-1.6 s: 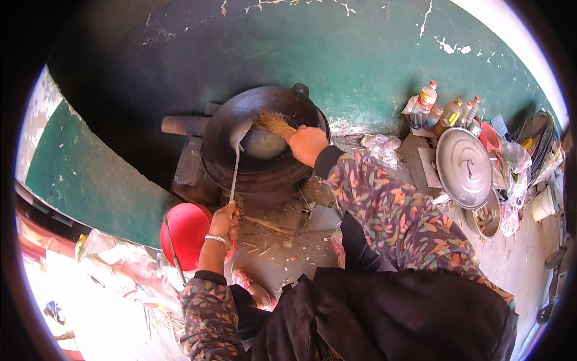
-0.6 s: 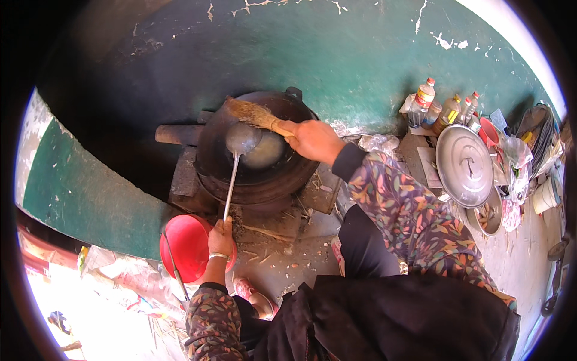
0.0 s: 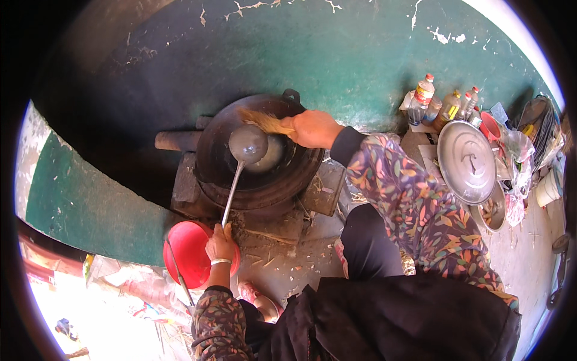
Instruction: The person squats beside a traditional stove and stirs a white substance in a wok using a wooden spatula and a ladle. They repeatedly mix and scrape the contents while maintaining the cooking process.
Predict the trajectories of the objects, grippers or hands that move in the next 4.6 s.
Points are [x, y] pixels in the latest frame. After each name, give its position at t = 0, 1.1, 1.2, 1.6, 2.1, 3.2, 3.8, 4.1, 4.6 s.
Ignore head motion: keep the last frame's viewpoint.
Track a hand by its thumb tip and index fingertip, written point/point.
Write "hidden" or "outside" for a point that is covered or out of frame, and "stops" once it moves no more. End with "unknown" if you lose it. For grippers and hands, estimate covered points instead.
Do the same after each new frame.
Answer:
metal ladle: [239, 169] [242, 167] [240, 168] [241, 166] [227, 171] [230, 175] [224, 181] [227, 179] [224, 161]
bamboo wok brush: [271, 124] [274, 130] [259, 119] [278, 139] [279, 143] [265, 167] [258, 152] [274, 155] [196, 274]
left hand: [229, 225]/[222, 232] [227, 223]/[219, 229] [227, 223]/[219, 230] [230, 223]/[224, 231] [226, 211]/[237, 227] [225, 211]/[233, 229] [220, 215]/[228, 234] [230, 214]/[240, 230] [253, 210]/[258, 216]
right hand: [295, 135]/[284, 126] [298, 133]/[289, 124] [293, 125]/[283, 114] [303, 141]/[294, 131] [307, 141]/[298, 129] [286, 161]/[280, 158] [290, 147]/[284, 142] [305, 158]/[304, 154] [205, 238]/[200, 231]

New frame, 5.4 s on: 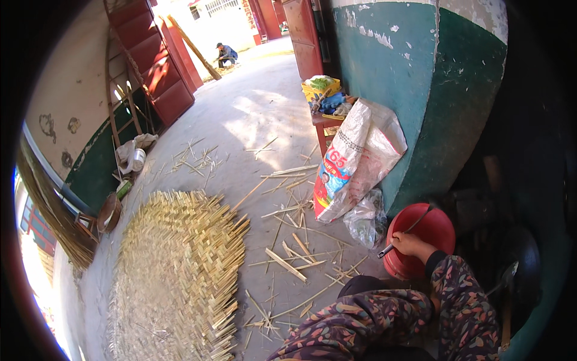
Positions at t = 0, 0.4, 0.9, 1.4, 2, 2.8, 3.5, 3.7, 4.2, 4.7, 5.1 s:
metal ladle: [503, 282] [505, 286] [501, 287] [497, 287] [493, 295] [492, 284] [492, 283] [492, 281] stops
metal spatula: [408, 230] [431, 218] [518, 223] [528, 283] [519, 312] [517, 323] [524, 310] [521, 311] [514, 317] stops
left hand: [467, 304]/[462, 306] [477, 307]/[474, 311] [473, 310]/[468, 310] [474, 304]/[465, 307] [472, 306]/[463, 309] [468, 281]/[454, 286] [465, 280]/[453, 279] [462, 280]/[453, 278] [459, 282]/[446, 283] [459, 284]/[447, 288] [461, 283]/[448, 290]
right hand: [389, 239]/[393, 238] [423, 220]/[424, 220] [502, 260]/[515, 236] [503, 319]/[508, 312] [493, 340]/[502, 332] [507, 357]/[515, 348] [520, 339]/[525, 331] [515, 341]/[519, 336] [506, 345]/[510, 340] [501, 345]/[504, 341] [501, 342]/[504, 339]

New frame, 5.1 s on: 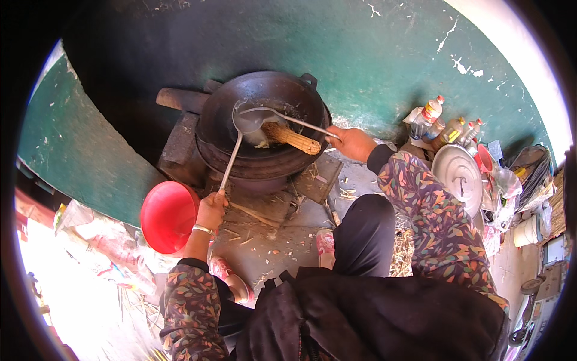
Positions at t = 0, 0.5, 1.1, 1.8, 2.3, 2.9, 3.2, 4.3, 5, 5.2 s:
metal spatula: [299, 122] [285, 110] [287, 104] [287, 110] [274, 114] [267, 115] [266, 108] [277, 104] stops
right hand: [329, 140]/[331, 133] [313, 129]/[315, 124] [314, 125]/[317, 121] [314, 129]/[318, 128] [303, 128]/[306, 125] [296, 129]/[299, 124] [295, 126]/[299, 121] [307, 117]/[312, 112] [318, 118]/[322, 110] [317, 120]/[321, 113]

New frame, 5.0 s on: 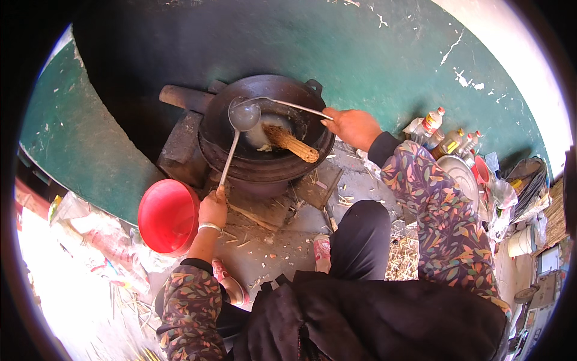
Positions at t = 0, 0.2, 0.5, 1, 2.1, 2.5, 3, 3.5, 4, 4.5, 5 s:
metal ladle: [235, 141] [237, 141] [233, 143] [196, 115] [193, 118] [185, 121] [175, 125] [187, 118] [202, 117] [201, 119] [197, 121]
metal spatula: [293, 106] [289, 106] [291, 121] [281, 145] [268, 140] [254, 120] [252, 130] [277, 124] [308, 117] [312, 117] [307, 114]
left hand: [222, 186]/[221, 196] [223, 186]/[220, 196] [222, 187]/[220, 197] [194, 160]/[206, 177] [187, 175]/[201, 193] unknown
right hand: [326, 123]/[330, 116] [325, 126]/[328, 119] [323, 138]/[324, 128] [321, 155]/[308, 145] [284, 152]/[280, 149] [271, 141]/[269, 140] [261, 146]/[259, 141] [292, 136]/[287, 131] [336, 130]/[318, 118] [347, 132]/[326, 120] [339, 127]/[318, 116]

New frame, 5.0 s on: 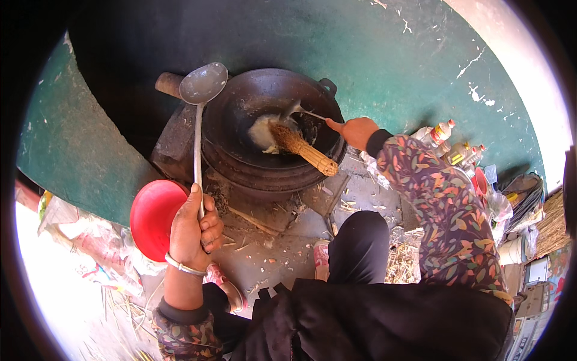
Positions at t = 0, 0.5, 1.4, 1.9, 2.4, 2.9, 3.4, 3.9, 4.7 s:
metal ladle: [198, 121] [194, 125] [195, 127] [196, 128] [185, 128] [184, 128] [176, 132] stops
metal spatula: [316, 116] [307, 116] [290, 119] [284, 124] [278, 126] [271, 116] [262, 125] [265, 113] [310, 116]
right hand: [348, 132]/[327, 118] [337, 132]/[316, 117] [312, 135]/[297, 120] [309, 140]/[293, 125] [301, 140]/[293, 132] [289, 139]/[285, 129] [291, 151]/[276, 133] [278, 141]/[275, 130] [332, 131]/[324, 123]

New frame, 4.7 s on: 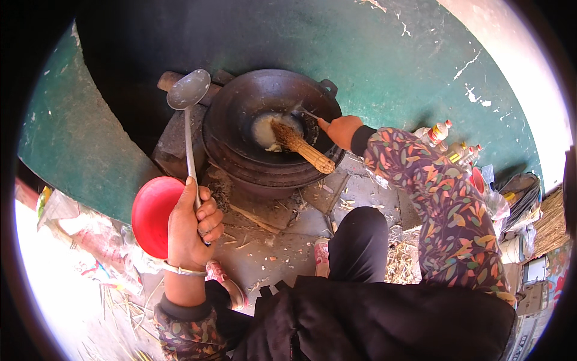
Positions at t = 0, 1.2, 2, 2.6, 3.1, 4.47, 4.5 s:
metal ladle: [188, 124] [198, 126] [194, 124] [191, 123] [222, 133] [231, 130] [231, 131]
metal spatula: [312, 116] [299, 111] [285, 109] [268, 125] [285, 138] [274, 125] [272, 124]
right hand: [333, 130]/[326, 123] [324, 127]/[307, 115] [309, 131]/[294, 115] [298, 145]/[281, 131] [318, 159]/[295, 142] [294, 147]/[273, 132] [290, 145]/[272, 130]

